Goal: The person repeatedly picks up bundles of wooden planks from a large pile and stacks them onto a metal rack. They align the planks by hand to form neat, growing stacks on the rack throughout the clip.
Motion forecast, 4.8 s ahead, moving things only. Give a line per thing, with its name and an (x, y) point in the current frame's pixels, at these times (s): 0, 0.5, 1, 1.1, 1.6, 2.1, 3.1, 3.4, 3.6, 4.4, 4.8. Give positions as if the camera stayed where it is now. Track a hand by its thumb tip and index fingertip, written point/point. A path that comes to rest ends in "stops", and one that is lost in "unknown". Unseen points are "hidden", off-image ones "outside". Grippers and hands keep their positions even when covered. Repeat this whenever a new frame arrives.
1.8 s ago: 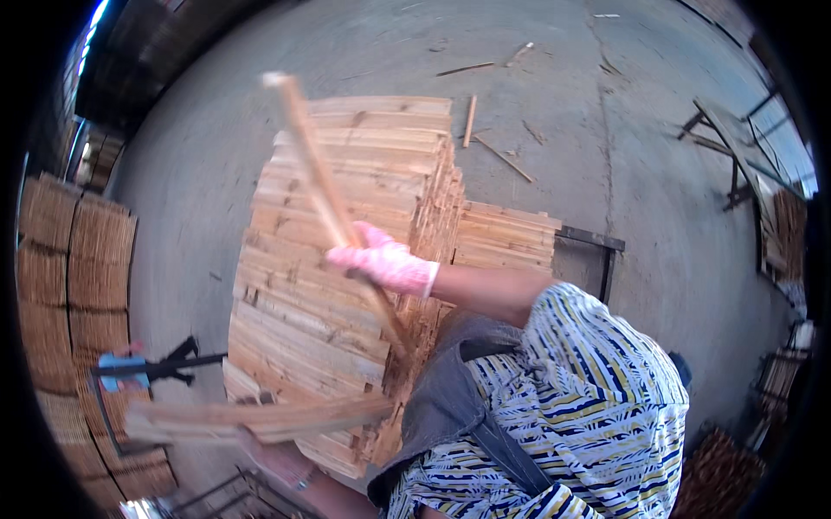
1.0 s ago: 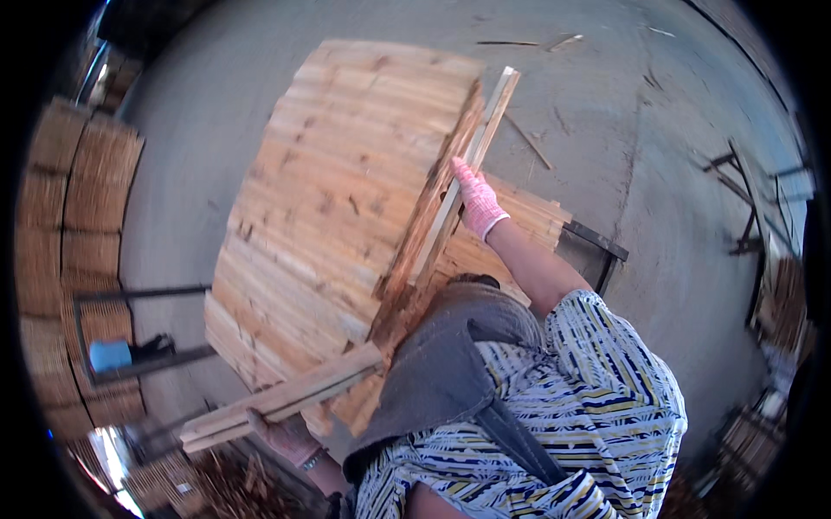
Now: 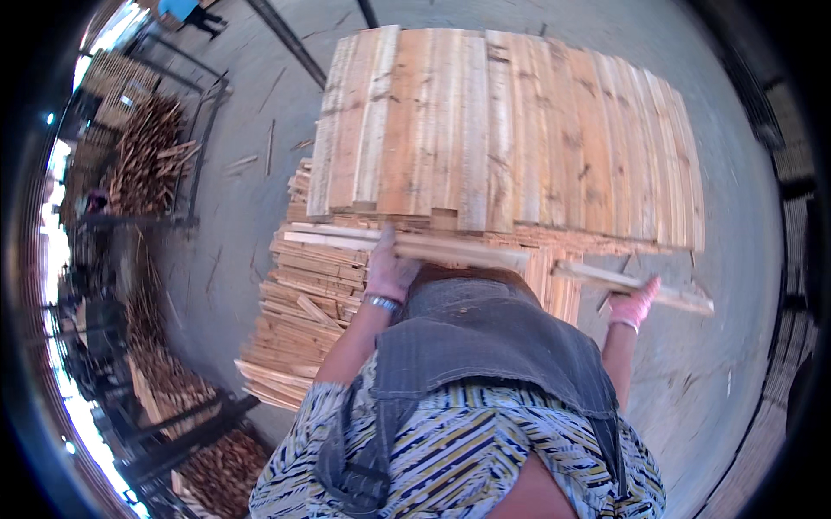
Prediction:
small bundle of wooden planks: (400, 245) (411, 238) (427, 225) (427, 226) (427, 235) (413, 251) (424, 176) (417, 179) (419, 178) (426, 178) (373, 174)
small bundle of wooden planks: (636, 287) (693, 251) (706, 213) (701, 201) (670, 162) (612, 155) (590, 177) (606, 166) (621, 202) (643, 208) (563, 191)
left hand: (395, 230)/(403, 234) (400, 218)/(414, 218) (419, 210)/(429, 210) (414, 210)/(430, 210) (432, 230)/(432, 223) (420, 244)/(414, 227) (437, 191)/(443, 162) (425, 191)/(423, 167) (419, 191)/(420, 163) (457, 191)/(442, 157) (383, 326)/(381, 328)
right hand: (660, 275)/(641, 270) (710, 230)/(697, 233) (716, 190)/(703, 198) (706, 179)/(694, 189) (650, 172)/(660, 169) (607, 187)/(627, 164) (607, 204)/(603, 160) (621, 189)/(612, 160) (633, 211)/(622, 183) (614, 198)/(592, 154) (497, 269)/(485, 248)

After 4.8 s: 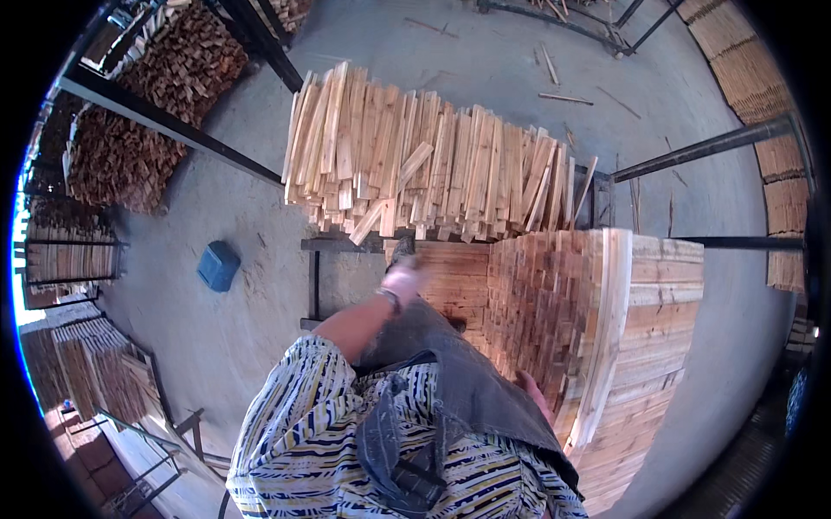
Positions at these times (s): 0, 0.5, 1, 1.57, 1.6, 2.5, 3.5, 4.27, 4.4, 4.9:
small bundle of wooden planks: hidden hidden (384, 141) (390, 139) (388, 140) (463, 103) (750, 364) (742, 364) (746, 364) (705, 320)
small bundle of wooden planks: hidden hidden (394, 179) (406, 185) (408, 190) (496, 148) (738, 395) (736, 387) (735, 394) (611, 465)
left hand: (436, 276)/(426, 267) (362, 212)/(351, 215) (371, 197)/(360, 200) (382, 191)/(384, 200) (381, 196)/(384, 205) (481, 177)/(479, 168) (711, 394)/(734, 368) (716, 388)/(728, 371) (718, 389)/(733, 373) (688, 316)/(703, 313)
right hand: (507, 391)/(519, 373) (420, 227)/(429, 238) (382, 194)/(401, 204) (403, 184)/(415, 196) (407, 185)/(417, 199) (474, 215)/(527, 189) (704, 391)/(731, 385) (703, 369)/(722, 361) (706, 385)/(727, 382) (597, 482)/(619, 478)

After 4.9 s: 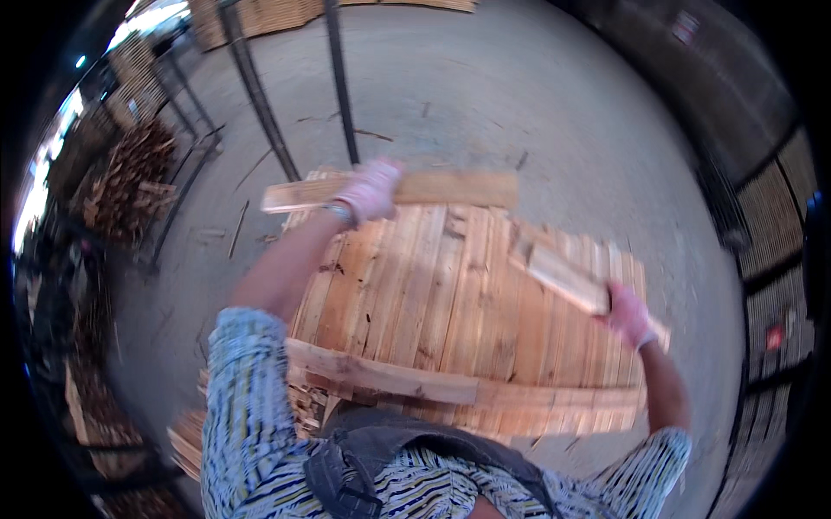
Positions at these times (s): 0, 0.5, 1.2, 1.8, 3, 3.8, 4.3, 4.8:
small bundle of wooden planks: (390, 191) (396, 210) (419, 207) (417, 207) (396, 197) stops
small bundle of wooden planks: (587, 291) (583, 324) (583, 264) (573, 259) (508, 305) stops
single wooden plank: hidden hidden hidden hidden (225, 420) (206, 460) (212, 460) (212, 443)
left hand: (388, 213)/(395, 180) (399, 223)/(410, 203) (393, 220)/(403, 197) (386, 220)/(396, 195) (265, 425)/(267, 422) outside/(287, 511) (269, 511)/(273, 501) (244, 476)/(253, 476)
right hand: (597, 322)/(605, 286) (588, 344)/(593, 313) (587, 276)/(584, 256) (571, 278)/(567, 250) (262, 444)/(263, 433) (226, 466)/(223, 452) (230, 474)/(239, 448) (232, 453)/(241, 434)

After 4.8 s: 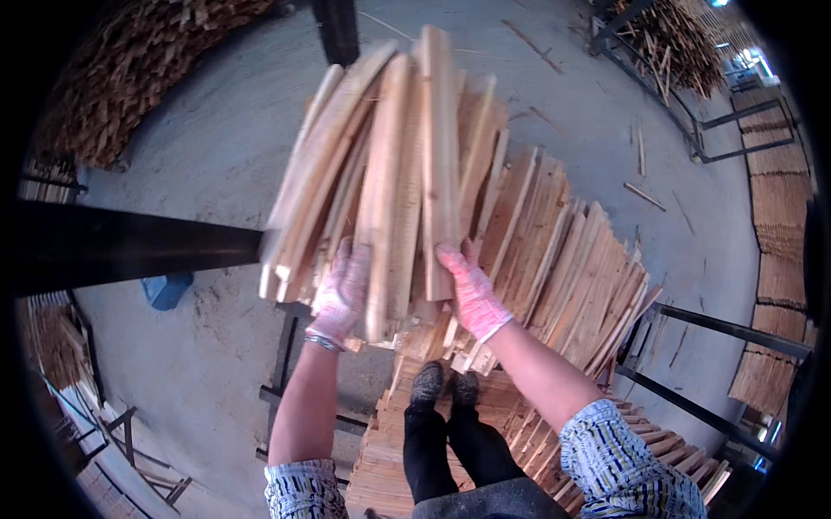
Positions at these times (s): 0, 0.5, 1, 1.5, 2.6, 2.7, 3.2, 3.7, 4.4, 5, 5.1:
single wooden plank: (440, 162) (473, 203) (470, 265) (497, 351) hidden hidden hidden hidden hidden hidden hidden
large bundle of wooden planks: (405, 195) (522, 224) (555, 277) (513, 366) hidden hidden hidden hidden outside hidden hidden
left hand: (363, 251)/(349, 244) (422, 302)/(391, 290) (397, 334)/(398, 320) (400, 423)/(406, 411) unknown
right hand: (442, 248)/(459, 239) (508, 294)/(487, 276) (502, 360)/(489, 329) (539, 416)/(499, 398) unknown

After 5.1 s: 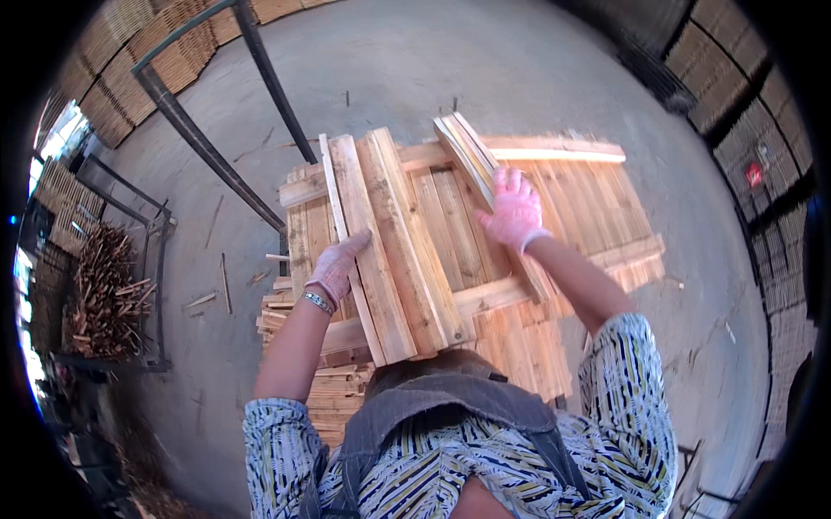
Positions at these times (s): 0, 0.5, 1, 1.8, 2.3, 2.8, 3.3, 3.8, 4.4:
large bundle of wooden planks: (390, 244) (392, 246) (389, 244) (371, 245) (357, 253) stops
left hand: (367, 235)/(371, 241) (395, 234)/(332, 228) (357, 230)/(322, 223) (323, 259)/(292, 238) (320, 244)/(321, 243) (348, 243)/(316, 219) (395, 252)/(349, 219) (294, 248)/(261, 215) (316, 255)/(307, 248)
right hand: (481, 214)/(507, 165) (392, 240)/(425, 210) (412, 244)/(440, 201) (419, 232)/(434, 216) (352, 250)/(391, 207) (357, 238)/(372, 206) (489, 213)/(509, 173) (430, 216)/(440, 197) (392, 233)/(416, 212)

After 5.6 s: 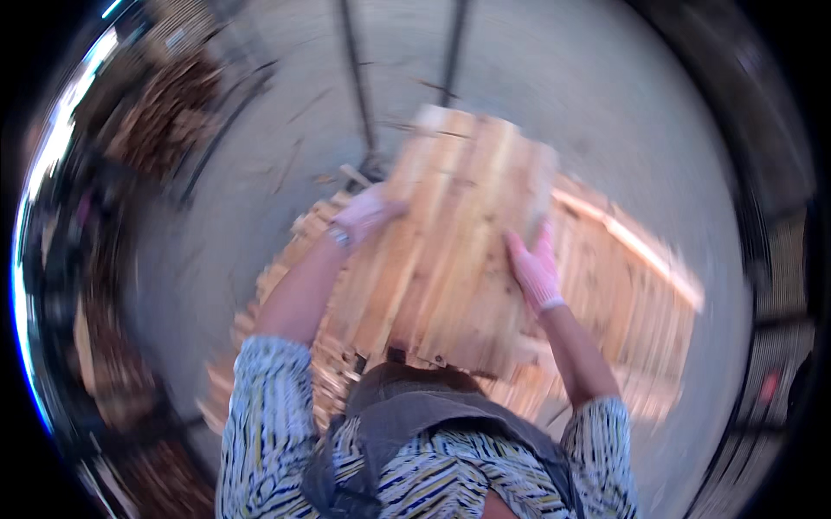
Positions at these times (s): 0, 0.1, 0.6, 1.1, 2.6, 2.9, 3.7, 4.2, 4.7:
large bundle of wooden planks: (448, 240) (460, 262) (478, 245) stops
large bundle of wooden planks: hidden hidden (255, 391) (255, 391) (261, 385) (267, 382) (325, 400) (223, 387) (234, 329)
left hand: (406, 207)/(409, 197) (426, 210)/(416, 209) (463, 366)/(436, 334) (323, 448)/(334, 443) (273, 405)/(284, 405) (277, 408)/(291, 401) (332, 443)/(351, 431) (244, 464)/(252, 442) (202, 407)/(209, 382)
right hand: (512, 235)/(548, 219) (523, 243)/(556, 226) (545, 257)/(570, 222) (345, 422)/(345, 410) (275, 379)/(274, 347) (277, 374)/(291, 350) (356, 391)/(365, 383) (280, 401)/(275, 380) (326, 393)/(310, 390)

